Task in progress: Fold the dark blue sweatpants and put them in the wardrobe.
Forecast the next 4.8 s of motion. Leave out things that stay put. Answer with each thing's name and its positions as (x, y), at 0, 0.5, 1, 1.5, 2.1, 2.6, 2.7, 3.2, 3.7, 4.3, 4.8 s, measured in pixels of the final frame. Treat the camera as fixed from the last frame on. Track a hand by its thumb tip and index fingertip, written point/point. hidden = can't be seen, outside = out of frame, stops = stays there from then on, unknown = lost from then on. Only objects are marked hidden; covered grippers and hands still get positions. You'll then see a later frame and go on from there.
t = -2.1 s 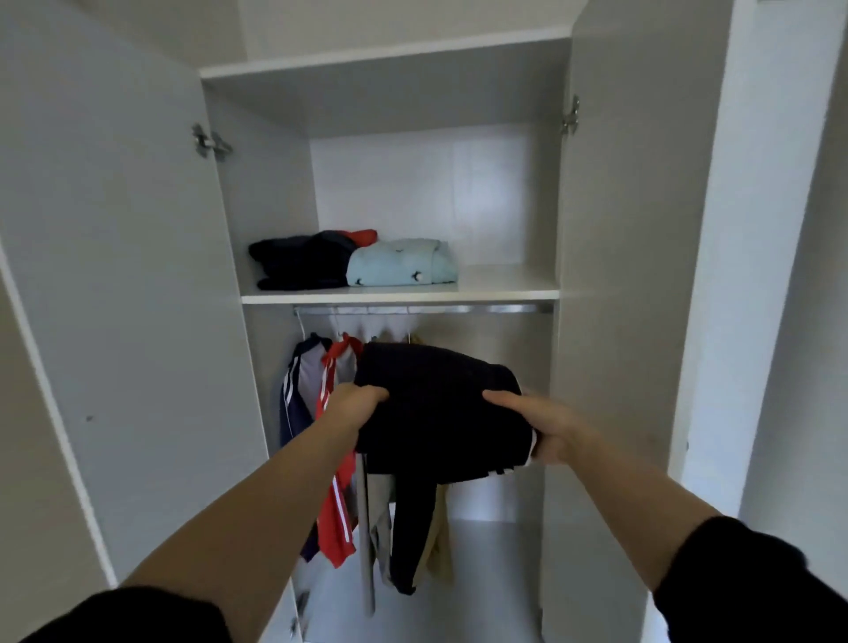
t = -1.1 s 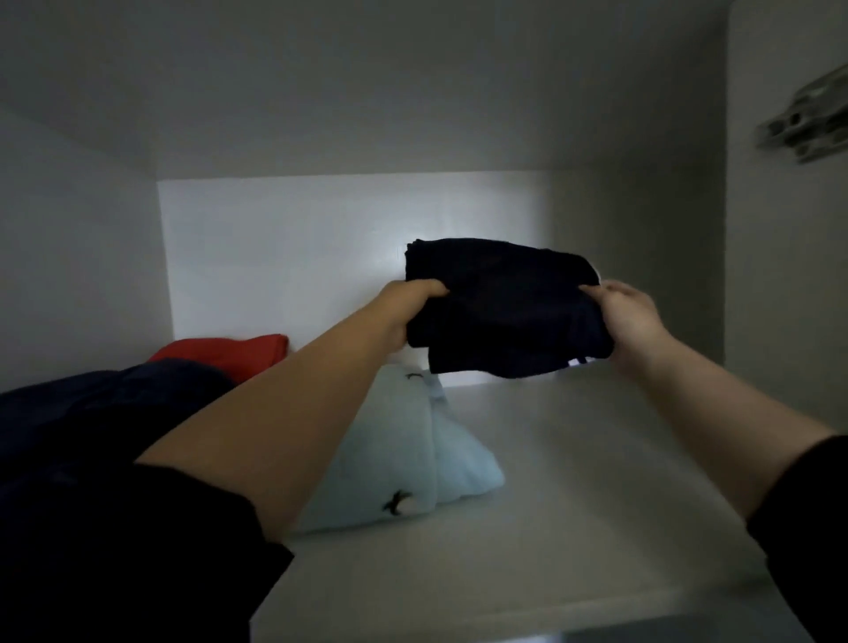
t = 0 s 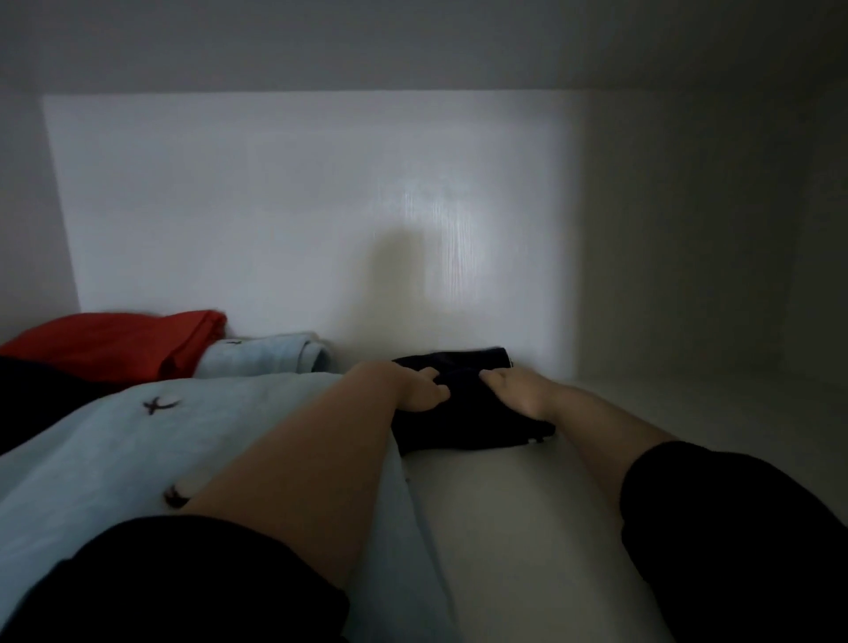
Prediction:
folded dark shorts: (466, 404) (495, 430) hidden hidden hidden hidden hidden hidden hidden hidden hidden
left hand: (445, 390)/(431, 369) (466, 422)/(469, 396) unknown
right hand: (480, 371)/(480, 388) (554, 394)/(565, 360) unknown

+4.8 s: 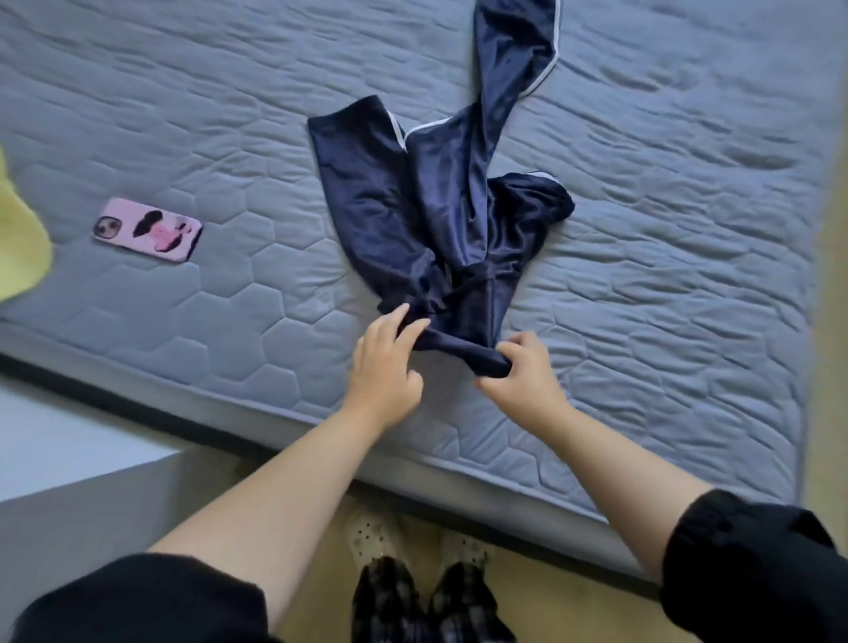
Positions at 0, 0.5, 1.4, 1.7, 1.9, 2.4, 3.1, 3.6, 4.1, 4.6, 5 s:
dark blue sweatpants with white stripes: (450, 225) (505, 366) (531, 347) (544, 331) (544, 319) (535, 339) (537, 361) (527, 405) outside hidden hidden
left hand: (411, 368)/(421, 316) (500, 411)/(505, 450) (454, 312)/(466, 283) (560, 380)/(563, 376) (688, 468)/(611, 369) (545, 394)/(549, 401) (561, 433)/(503, 334) (453, 457)/(475, 367) unknown
right hand: (477, 379)/(489, 376) (568, 412)/(591, 428) (693, 407)/(679, 406) (689, 272)/(673, 281) (687, 257)/(662, 261) (788, 286)/(716, 279) (623, 432)/(600, 428) (502, 388)/(498, 408) unknown

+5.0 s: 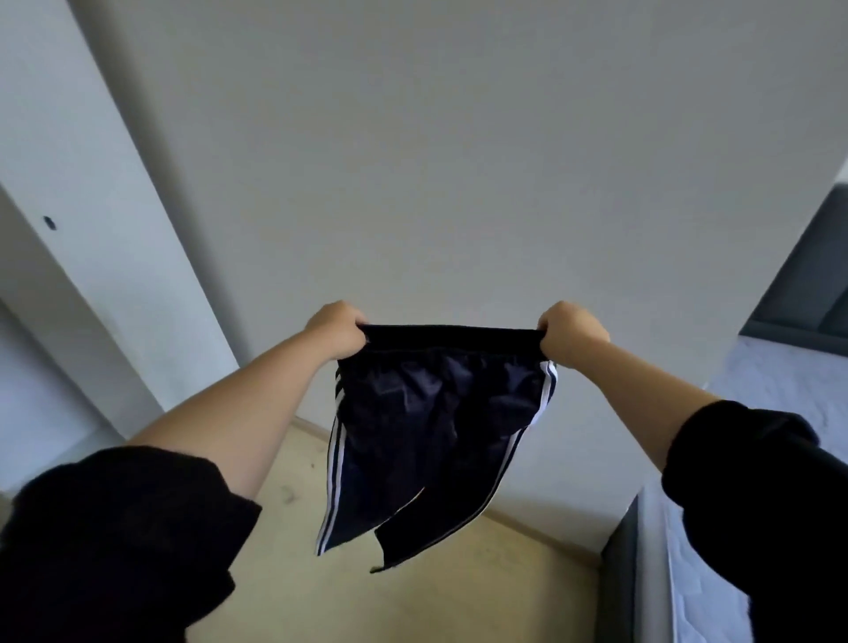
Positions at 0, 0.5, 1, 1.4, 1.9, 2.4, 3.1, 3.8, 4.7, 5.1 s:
dark blue sweatpants with white stripes: (435, 424) (469, 432) (484, 431) (472, 431) (480, 392) (479, 422) (435, 453) (460, 435) (823, 473) outside
left hand: (357, 341)/(369, 346) (359, 327)/(371, 332) (406, 269)/(432, 308) (398, 297)/(412, 294) (424, 282)/(414, 283) (471, 297)/(494, 290) (484, 298)/(447, 300) (473, 320)/(476, 307) outside outside
right hand: (559, 344)/(545, 347) (579, 320)/(559, 333) (588, 314)/(562, 313) (585, 325)/(548, 321) (542, 274)/(560, 286) (510, 284)/(491, 279) (491, 298)/(475, 314) (514, 335)/(511, 309) outside outside

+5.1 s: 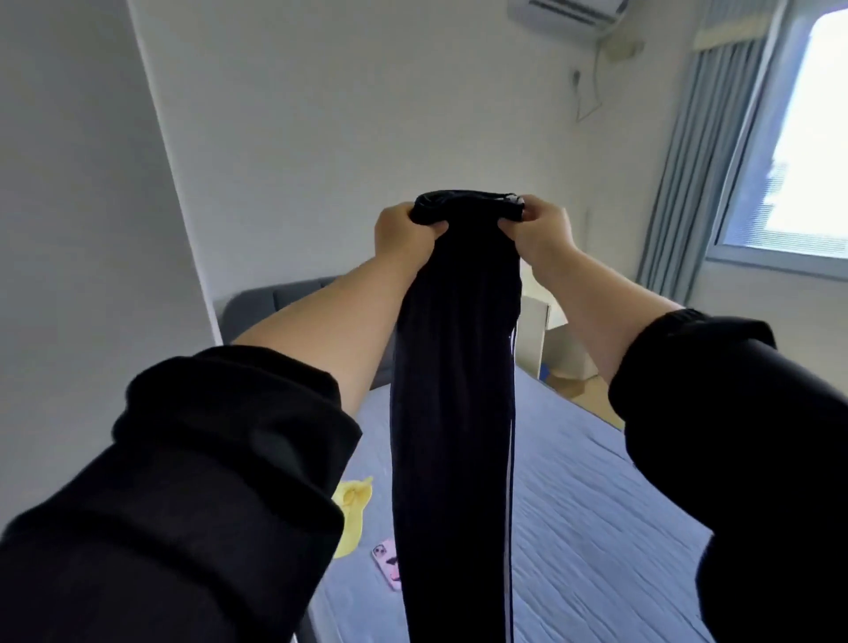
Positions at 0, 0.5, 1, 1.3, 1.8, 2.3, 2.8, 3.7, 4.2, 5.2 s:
dark blue sweatpants with white stripes: (454, 418) (500, 424) outside outside outside outside outside outside outside outside
left hand: (446, 226)/(441, 225) (495, 361)/(488, 343) outside outside outside outside outside outside outside outside
right hand: (503, 230)/(496, 213) (563, 363)/(550, 331) outside outside outside outside outside outside outside outside

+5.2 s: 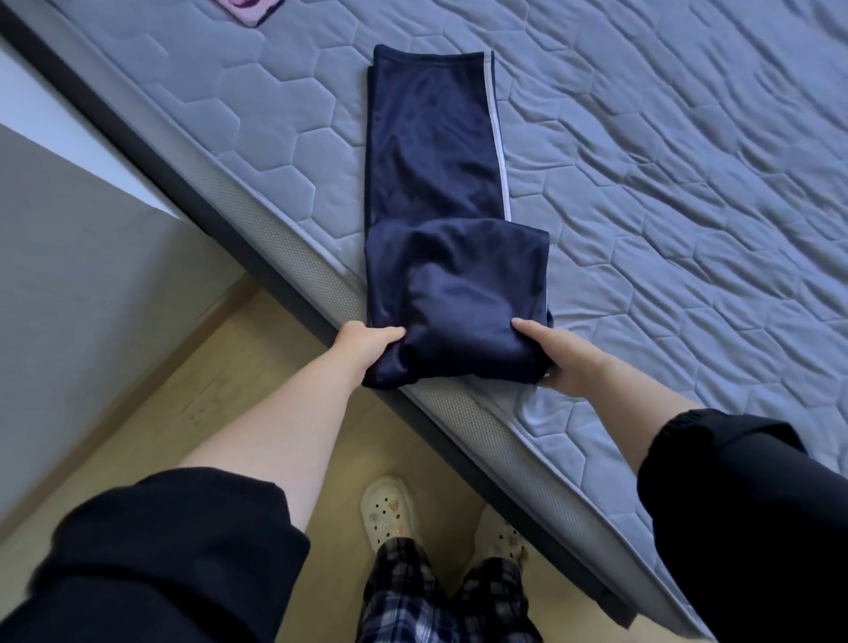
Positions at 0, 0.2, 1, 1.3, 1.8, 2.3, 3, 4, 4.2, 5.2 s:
dark blue sweatpants with white stripes: (450, 245) (455, 297) (448, 234) (447, 237) (454, 257) (532, 300) hidden hidden hidden hidden
left hand: (406, 328)/(384, 334) (411, 396)/(407, 396) (366, 279)/(361, 276) (403, 285)/(372, 300) (445, 343)/(442, 345) (469, 421)/(441, 425) unknown
right hand: (506, 321)/(512, 328) (517, 387)/(518, 389) (544, 281)/(542, 305) (472, 300)/(474, 319) (488, 267)/(473, 282) (555, 263)/(565, 257) unknown

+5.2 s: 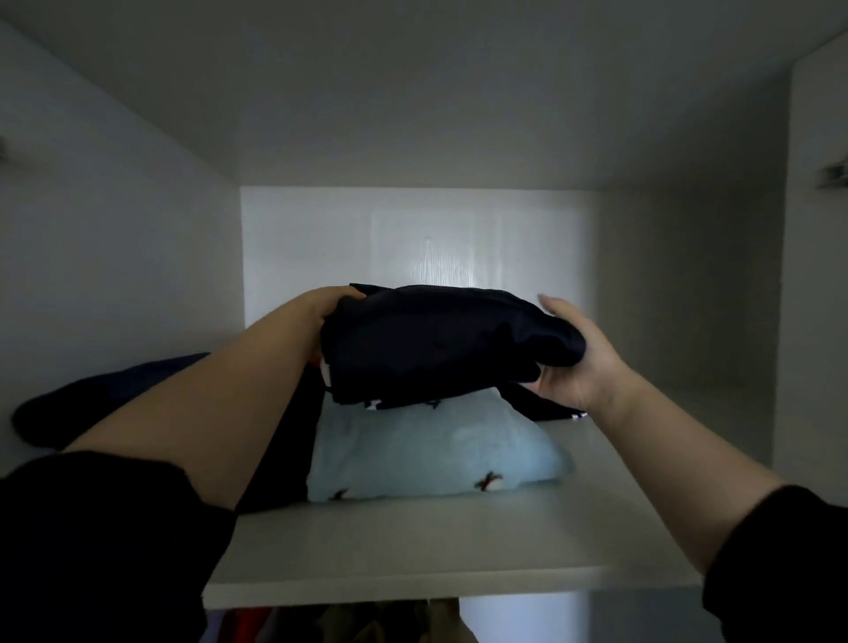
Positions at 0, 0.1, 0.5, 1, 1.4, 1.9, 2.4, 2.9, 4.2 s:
dark blue sweatpants with white stripes: (444, 342) (423, 373) (434, 396) (445, 397) (433, 412) (451, 388) (389, 378) stops
white wardrobe door: outside outside outside outside outside outside outside outside (621, 579)
left hand: (366, 301)/(371, 313) (364, 326)/(344, 319) (419, 351)/(408, 366) (411, 351)/(403, 356) (397, 375)/(393, 369) (446, 392)/(446, 377) outside unknown
right hand: (530, 303)/(509, 323) (503, 363)/(498, 364) (475, 349)/(481, 370) (478, 334)/(483, 324) (445, 372)/(441, 375) (526, 412)/(522, 424) outside unknown

